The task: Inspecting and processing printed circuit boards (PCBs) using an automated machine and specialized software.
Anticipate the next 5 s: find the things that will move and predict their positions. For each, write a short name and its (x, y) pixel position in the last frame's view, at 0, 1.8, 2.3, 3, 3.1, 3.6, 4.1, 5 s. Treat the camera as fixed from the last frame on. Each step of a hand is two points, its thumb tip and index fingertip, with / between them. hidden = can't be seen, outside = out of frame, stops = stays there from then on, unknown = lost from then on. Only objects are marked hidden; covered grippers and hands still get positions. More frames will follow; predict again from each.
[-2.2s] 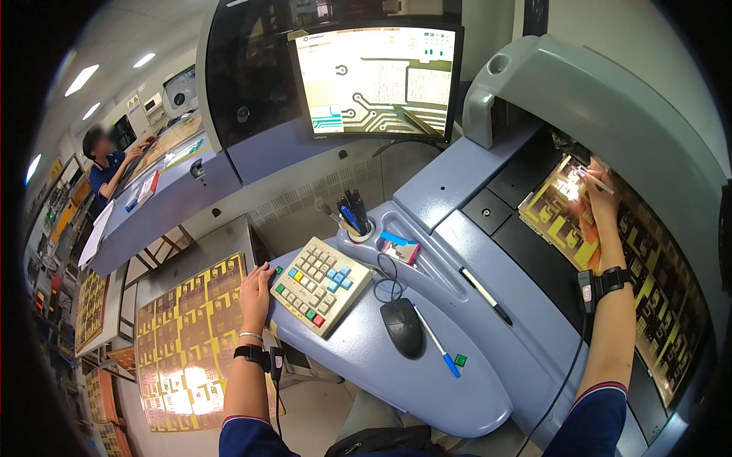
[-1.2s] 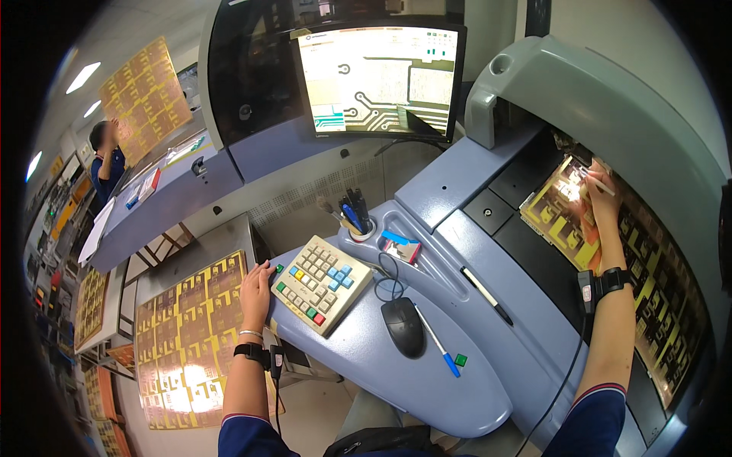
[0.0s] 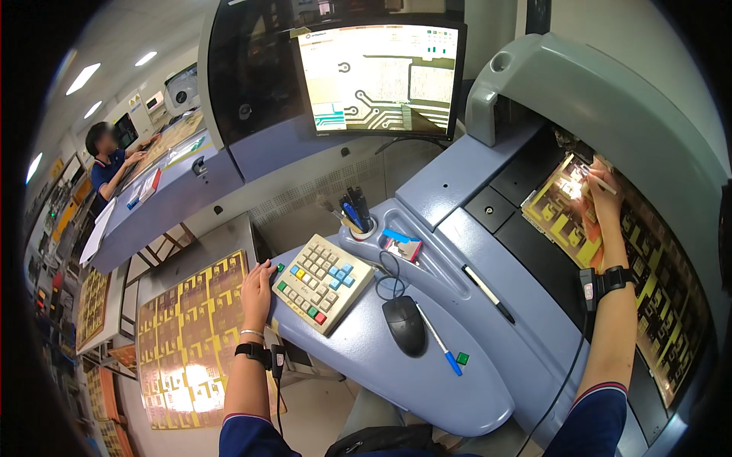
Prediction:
white pen-shaped craft knife: (602, 184) (557, 422) (573, 417) (612, 232) (608, 222) (604, 219) (609, 220) (610, 222)
right hand: (589, 175)/(588, 174) (556, 410)/(556, 399) (572, 402)/(576, 389) (605, 219)/(604, 217) (600, 214)/(599, 212) (595, 213)/(596, 208) (598, 213)/(598, 214) (596, 214)/(597, 214)

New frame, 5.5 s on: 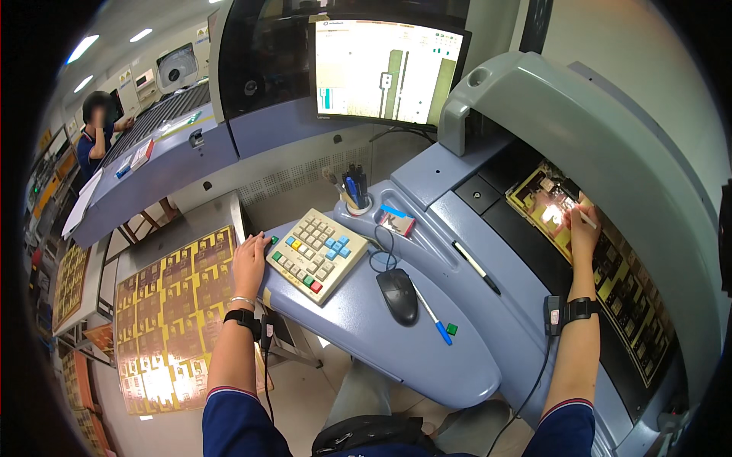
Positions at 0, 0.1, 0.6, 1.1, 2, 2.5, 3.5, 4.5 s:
white pen-shaped craft knife: (586, 217) (586, 217) (584, 216) (584, 214) (583, 216) (583, 217) (581, 214) (513, 398)
right hand: (573, 209)/(573, 209) (573, 208)/(573, 209) (574, 207)/(574, 210) (572, 207)/(573, 209) (573, 207)/(573, 209) (572, 207)/(573, 210) (573, 206)/(574, 208) (500, 394)/(499, 391)

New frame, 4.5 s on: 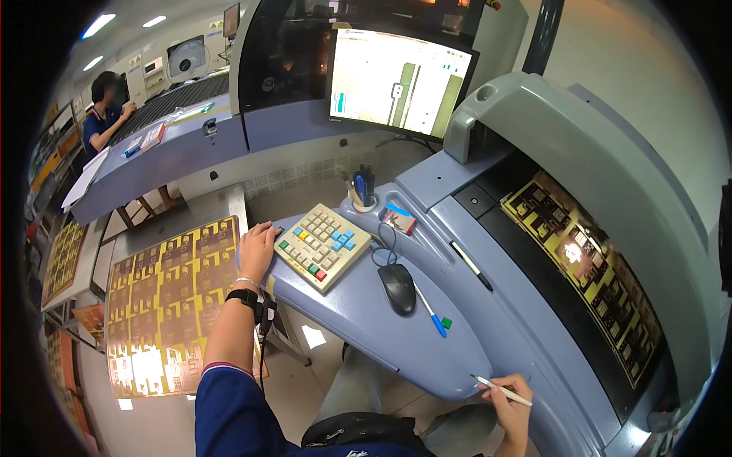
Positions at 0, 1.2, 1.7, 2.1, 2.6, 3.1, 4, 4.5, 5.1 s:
white pen-shaped craft knife: (503, 391) (466, 371) (464, 372) (464, 372) (505, 364) (542, 318) (543, 307) (565, 271) (561, 257)
copper and yellow PCB panel: (590, 266) (590, 266) (590, 266) (590, 266) (590, 266) (590, 266) (590, 266) (590, 266) (623, 239)
left hand: (271, 230)/(277, 231) (268, 229)/(274, 231) (266, 229)/(273, 232) (268, 229)/(274, 231) (269, 228)/(275, 231) (269, 229)/(275, 233) (265, 227)/(272, 231) (270, 219)/(281, 218) (497, 230)/(508, 240)
right hand: (491, 387)/(490, 384) (459, 356)/(463, 356) (458, 357)/(462, 356) (458, 356)/(462, 356) (496, 339)/(499, 326) (537, 308)/(540, 294) (533, 301)/(536, 289) (555, 271)/(563, 253) (565, 259)/(564, 237)

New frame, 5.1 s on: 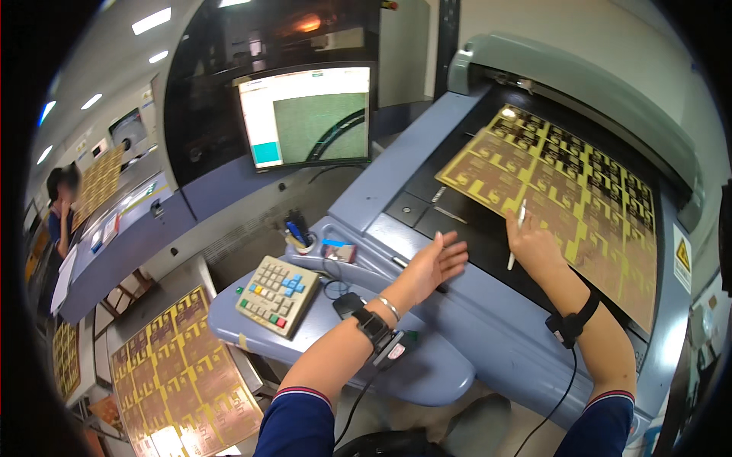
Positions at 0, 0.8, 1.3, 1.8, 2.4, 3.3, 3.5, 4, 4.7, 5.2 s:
white pen-shaped craft knife: (517, 233) hidden hidden (622, 297) (623, 368) (558, 347) (557, 345) (556, 346) (551, 348) (547, 351)
copper and yellow PCB panel: (563, 201) (629, 267) (649, 293) (579, 202) (583, 210) (559, 204) stops
left hand: (437, 230)/(457, 235) (611, 328)/(632, 301) (584, 333)/(612, 307) (509, 234)/(512, 211) (469, 251)/(475, 229) (238, 293)/(243, 287) stops

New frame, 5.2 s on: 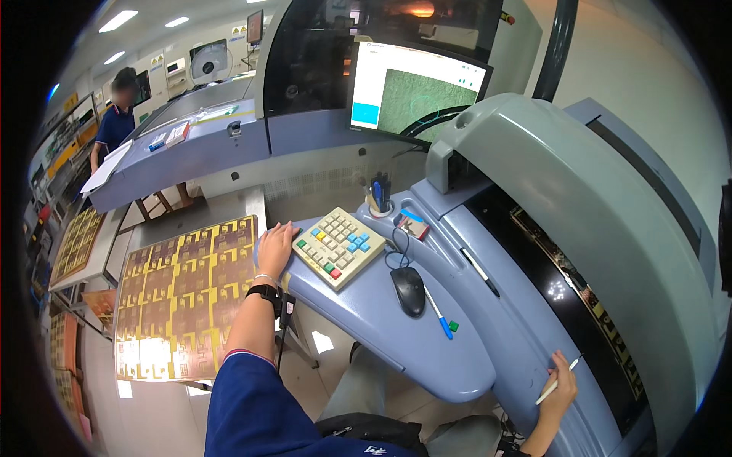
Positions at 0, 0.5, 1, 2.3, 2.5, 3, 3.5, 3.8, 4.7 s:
white pen-shaped craft knife: (556, 383) (558, 383) (558, 383) (561, 383) (590, 367) (620, 329) (612, 323) (606, 318) (696, 311)
copper and yellow PCB panel: (600, 320) (600, 320) (600, 320) (600, 320) (600, 320) (600, 320) (600, 320) (619, 296) (693, 295)
copper and yellow PCB panel: (182, 299) (182, 299) (182, 299) (182, 299) (182, 299) (181, 308) (183, 319) (188, 318) (173, 228)
left hand: (289, 228)/(295, 229) (291, 228)/(295, 228) (290, 229)/(297, 230) (288, 227)/(292, 228) (271, 243)/(276, 235) (211, 354)/(205, 338) (188, 397)/(184, 390) (165, 388)/(177, 382) (161, 328)/(164, 315)
right hand: (556, 371)/(556, 357) (558, 372)/(557, 357) (558, 373)/(558, 358) (560, 368)/(560, 355) (588, 351)/(590, 337) (612, 329)/(620, 303) (611, 319)/(617, 298) (597, 313)/(604, 296) (686, 303)/(688, 284)

